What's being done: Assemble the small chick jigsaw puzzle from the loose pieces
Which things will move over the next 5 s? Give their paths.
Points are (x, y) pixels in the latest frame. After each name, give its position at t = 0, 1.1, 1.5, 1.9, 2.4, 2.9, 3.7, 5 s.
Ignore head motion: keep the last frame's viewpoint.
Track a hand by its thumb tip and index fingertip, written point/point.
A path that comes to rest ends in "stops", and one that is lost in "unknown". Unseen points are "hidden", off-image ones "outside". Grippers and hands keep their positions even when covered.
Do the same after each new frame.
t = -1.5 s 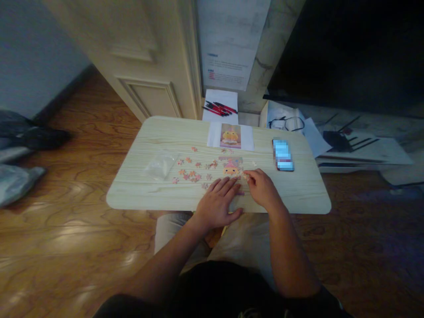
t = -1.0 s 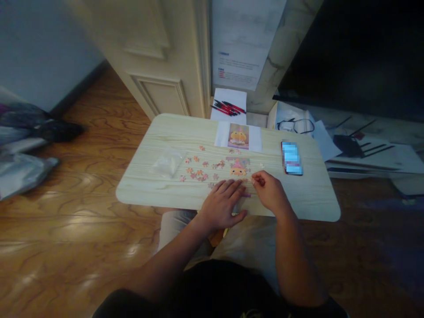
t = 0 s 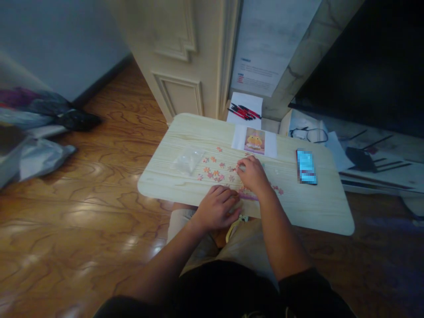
small yellow-orange jigsaw piece: (222, 164) (223, 164) (241, 166) (271, 176) (262, 169) (265, 168) (263, 169) (263, 177)
left hand: (239, 211)/(241, 202) (243, 209)/(244, 207) (243, 205)/(246, 202) (259, 200)/(260, 183) stops
right hand: (239, 168)/(238, 165) (224, 166)/(223, 165) (243, 166)/(240, 160) (272, 177)/(270, 176) (265, 169)/(263, 169) (270, 168)/(265, 167) (267, 170)/(265, 169) (266, 177)/(264, 178)

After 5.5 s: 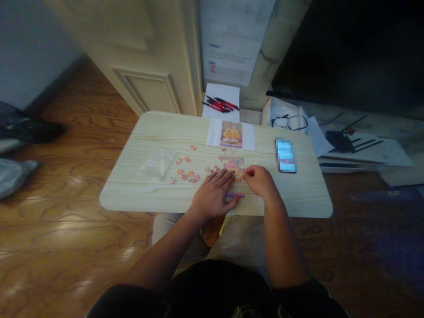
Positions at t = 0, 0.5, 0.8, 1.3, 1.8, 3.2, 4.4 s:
small yellow-orange jigsaw piece: (242, 174) (242, 176) (241, 178) (241, 180) (239, 182) stops
left hand: (239, 199)/(237, 178) (237, 200)/(239, 184) (237, 202)/(238, 189) (237, 202)/(239, 187) (236, 204)/(237, 194) stops
right hand: (245, 174)/(243, 176) (245, 177)/(244, 179) (245, 177)/(244, 178) (244, 180)/(242, 179) stops

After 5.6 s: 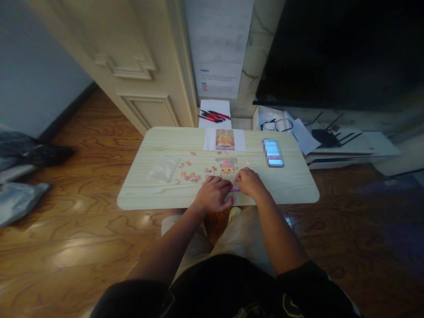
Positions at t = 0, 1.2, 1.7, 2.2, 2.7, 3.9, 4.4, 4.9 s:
small pink-orange jigsaw piece: hidden (251, 176) (247, 177) (239, 174) stops
left hand: (233, 198)/(233, 189) (232, 198)/(235, 188) (232, 198)/(235, 185) stops
right hand: (238, 177)/(237, 179) (253, 176)/(248, 174) (249, 178)/(247, 177) (241, 175)/(238, 173) stops

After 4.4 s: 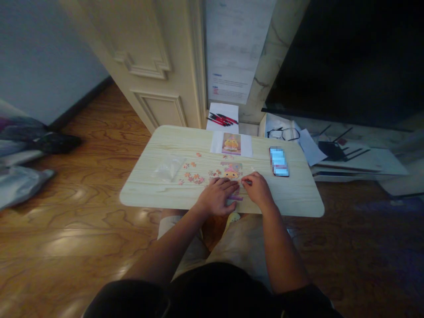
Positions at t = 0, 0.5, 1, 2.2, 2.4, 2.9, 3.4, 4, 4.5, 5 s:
small pink-orange jigsaw piece: (241, 181) (241, 181) (245, 181) (252, 185) (251, 185) (249, 185) (240, 177) (241, 176) (240, 176) (245, 183)
right hand: (244, 181)/(242, 180) (244, 181)/(242, 180) (248, 182)/(245, 180) (254, 188)/(252, 185) (252, 186)/(251, 184) (251, 186)/(249, 185) (242, 177)/(241, 176) (243, 177)/(242, 177) (242, 176)/(242, 176) (247, 184)/(246, 184)

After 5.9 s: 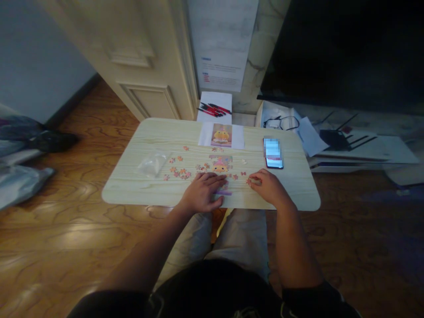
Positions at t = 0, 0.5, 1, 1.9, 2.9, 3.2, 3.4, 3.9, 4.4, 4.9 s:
small pink-orange jigsaw piece: (248, 182) (245, 182) (244, 183) (230, 173) (234, 175) (231, 173) (229, 172) (230, 169) (230, 169) (239, 178)
right hand: (250, 181)/(249, 180) (247, 179)/(244, 178) (246, 184)/(244, 182) (232, 172)/(232, 171) (236, 175)/(238, 177) (234, 173)/(234, 173) (231, 172)/(232, 172) (232, 171)/(232, 172) (231, 170)/(232, 171) (243, 177)/(244, 178)

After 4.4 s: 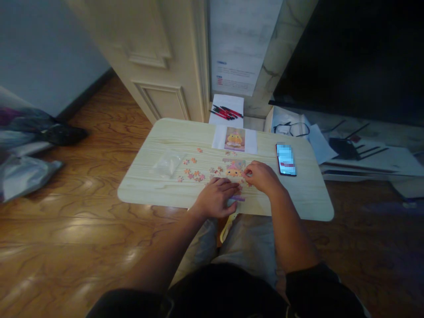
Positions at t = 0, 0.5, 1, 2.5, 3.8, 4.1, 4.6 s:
small pink-orange jigsaw piece: (243, 173) (252, 183) (249, 184) hidden hidden hidden hidden
left hand: (237, 205)/(241, 192) (236, 206)/(241, 192) (236, 202)/(238, 194) (227, 200)/(230, 187) stops
right hand: (245, 174)/(246, 175) (256, 182)/(257, 183) (260, 193)/(261, 193) (241, 192)/(236, 188) (247, 190)/(240, 188) stops

